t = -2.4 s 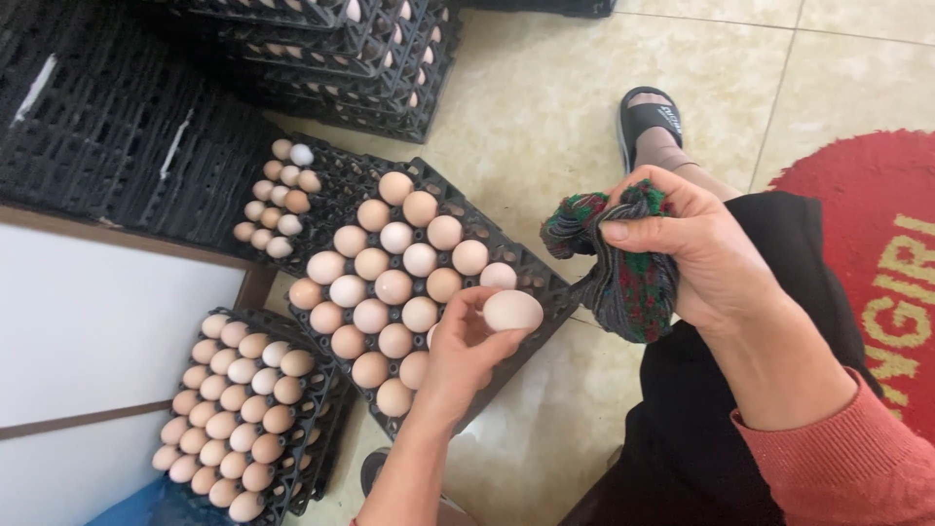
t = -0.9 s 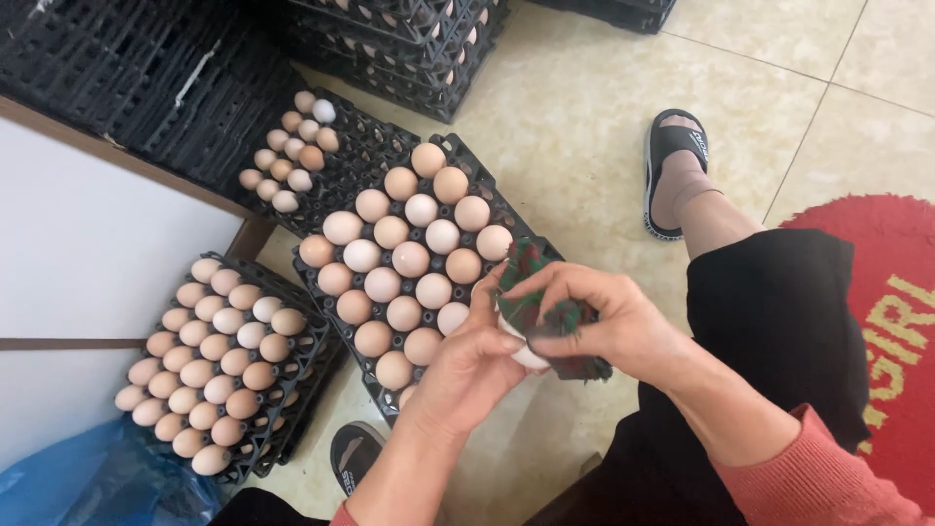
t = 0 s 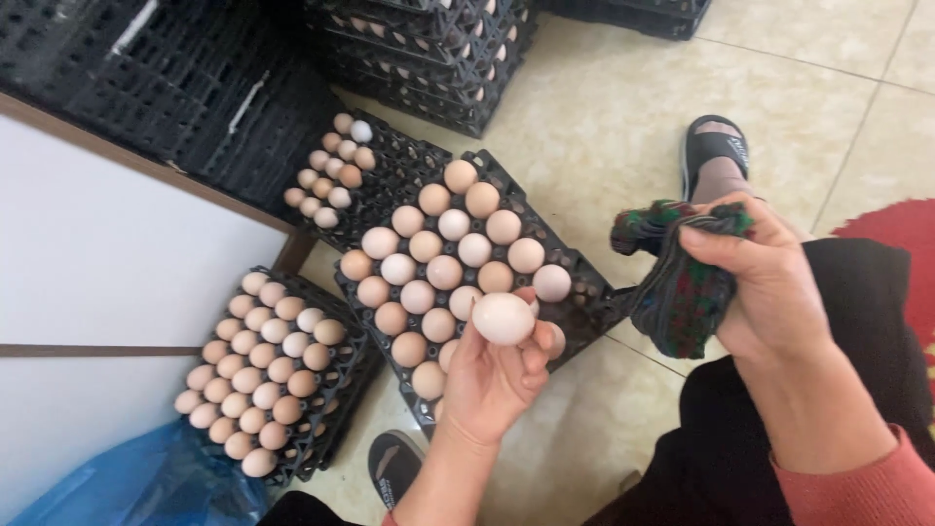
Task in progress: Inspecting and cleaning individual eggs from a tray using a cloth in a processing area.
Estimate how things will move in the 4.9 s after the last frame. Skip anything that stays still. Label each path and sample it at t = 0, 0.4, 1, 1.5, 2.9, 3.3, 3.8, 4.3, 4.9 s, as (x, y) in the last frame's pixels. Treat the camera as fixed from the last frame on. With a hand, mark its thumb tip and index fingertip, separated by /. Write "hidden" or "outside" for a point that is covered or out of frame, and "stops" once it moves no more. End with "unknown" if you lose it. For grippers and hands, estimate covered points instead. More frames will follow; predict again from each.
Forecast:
dark green and red patterned cloth: (679, 275) (642, 276) (588, 302) (747, 241) (742, 249) (736, 251) (737, 255) (726, 247) (708, 254)
cream egg: (503, 319) (512, 313) (548, 337) (568, 313) stops
pale pink egg: (549, 340) (549, 340) hidden hidden (506, 330) (481, 336) (544, 340) (539, 334) (539, 334)
tan brown egg: hidden hidden hidden hidden hidden hidden hidden (507, 356) (464, 354)
left hand: (480, 307)/(531, 292) (501, 300)/(546, 302) (532, 308)/(582, 339) (586, 331)/(565, 291) (485, 339)/(486, 300) (457, 319)/(492, 297) (557, 363)/(546, 317) (522, 379)/(500, 330) (437, 350)/(474, 322)
right hand: (693, 239)/(715, 219) (634, 305)/(658, 278) (580, 340)/(593, 323) (787, 193)/(821, 189) (798, 202)/(808, 184) (787, 205)/(797, 188) (786, 207)/(797, 186) (780, 197)/(792, 181) (751, 207)/(758, 190)

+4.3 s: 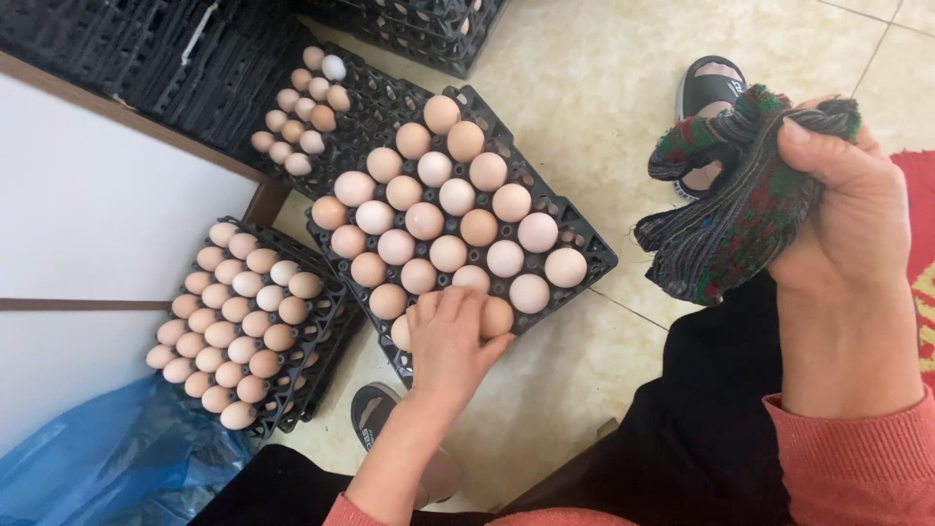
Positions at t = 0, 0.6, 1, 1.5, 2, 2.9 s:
dark green and red patterned cloth: (730, 197) (710, 206) (716, 207) (716, 203) (697, 207) (675, 223)
tan brown egg: (494, 316) (449, 313) (471, 318) (491, 318) stops
left hand: (509, 339)/(486, 289) (421, 309)/(460, 280) (486, 337)/(459, 293) (469, 364)/(443, 320) (446, 370)/(430, 322) (457, 367)/(443, 334)
right hand: (794, 140)/(808, 122) (761, 152)/(769, 133) (758, 152)/(776, 134) (764, 148)/(777, 131) (742, 149)/(754, 131) (709, 163)/(711, 147)

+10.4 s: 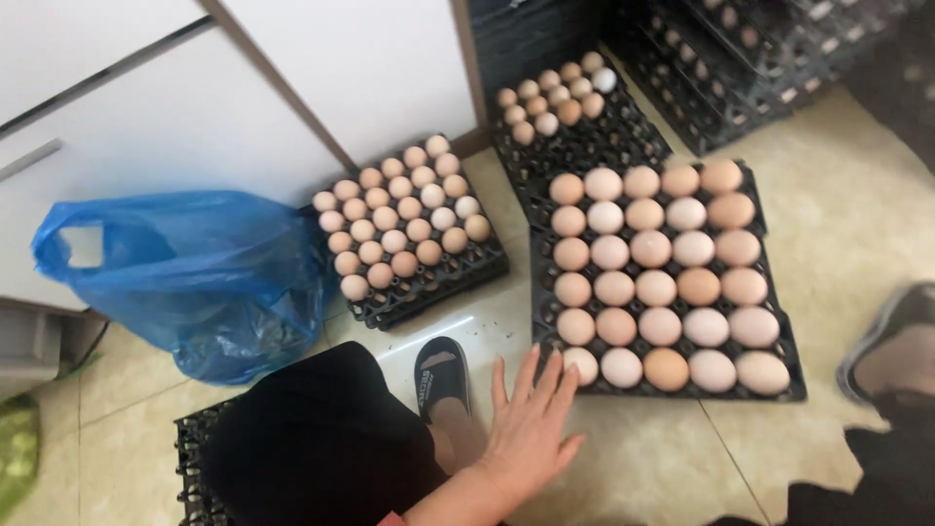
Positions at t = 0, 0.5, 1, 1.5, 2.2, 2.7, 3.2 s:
dark green and red patterned cloth: hidden hidden (520, 143) (528, 219) (523, 212) (508, 145) hidden
black plastic tray of eggs: (402, 219) (402, 219) (402, 219) (404, 229) (402, 229) (346, 205) (647, 207)
light brown egg: (371, 178) (371, 178) (371, 178) (371, 178) (363, 178) (288, 128) (582, 79)
light brown egg: (393, 168) (393, 168) (393, 168) (393, 168) (387, 166) (320, 108) (643, 66)
pale beige egg: (415, 156) (415, 156) (415, 156) (415, 156) (411, 152) (350, 87) (706, 53)
cream egg: (437, 146) (437, 146) (437, 146) (437, 146) (433, 137) (381, 64) (780, 38)
pinkish egg: (447, 165) (447, 165) (447, 165) (447, 165) (444, 160) (396, 90) (804, 87)
pale beige egg: (422, 177) (422, 177) (422, 177) (422, 177) (418, 176) (363, 116) (724, 106)
left hand: (580, 438)/(572, 367) (509, 447)/(517, 397) (232, 272)/(230, 257) (297, 250)/(311, 254) (294, 243)/(303, 239) (224, 234)/(238, 224) (444, 196)/(462, 191)

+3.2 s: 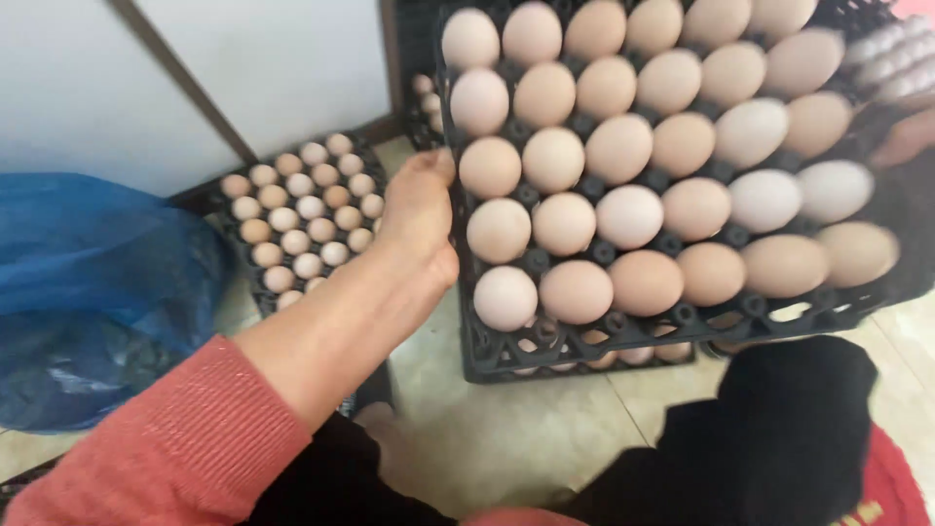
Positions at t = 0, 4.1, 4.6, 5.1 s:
black plastic tray of eggs: (650, 175) (680, 249) stops
light brown egg: (595, 29) (595, 155) (635, 99) (632, 111)
light brown egg: (656, 22) (681, 140) stops
pale beige egg: (716, 16) (727, 139) stops
cream egg: (782, 10) (756, 141) stops
pinkish egg: (802, 61) (771, 178) stops
pale beige egg: (733, 73) (725, 183) stops
left hand: (441, 155)/(459, 150) (582, 168)/(587, 131) (618, 79)/(633, 64) (635, 133)/(630, 91)

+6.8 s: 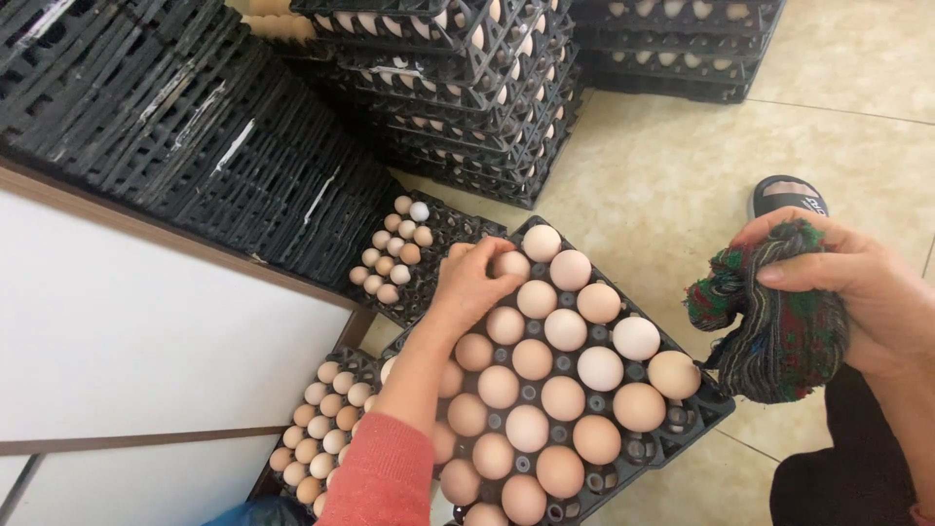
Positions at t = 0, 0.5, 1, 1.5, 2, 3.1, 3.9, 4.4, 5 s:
pale beige egg: (510, 267) (483, 262) (509, 270) stops
cream egg: (541, 243) (541, 243) (541, 243) (528, 233) (500, 246) (535, 243) stops
pale beige egg: (536, 298) (536, 298) (536, 298) (536, 298) (536, 298) (536, 298) (532, 298) (530, 298) (516, 296)
left hand: (515, 280)/(510, 250) (470, 277)/(475, 235) (508, 284)/(511, 249) (519, 241)/(521, 212) (514, 254)/(510, 215) (552, 288)/(542, 251) (554, 287)/(559, 254) (531, 311)/(526, 283) (510, 306)/(507, 274)
right hand: (776, 278)/(745, 240) (774, 280)/(743, 242) (766, 284)/(740, 246) (767, 287)/(741, 248) (757, 288)/(733, 250) (761, 288)/(736, 249) stops

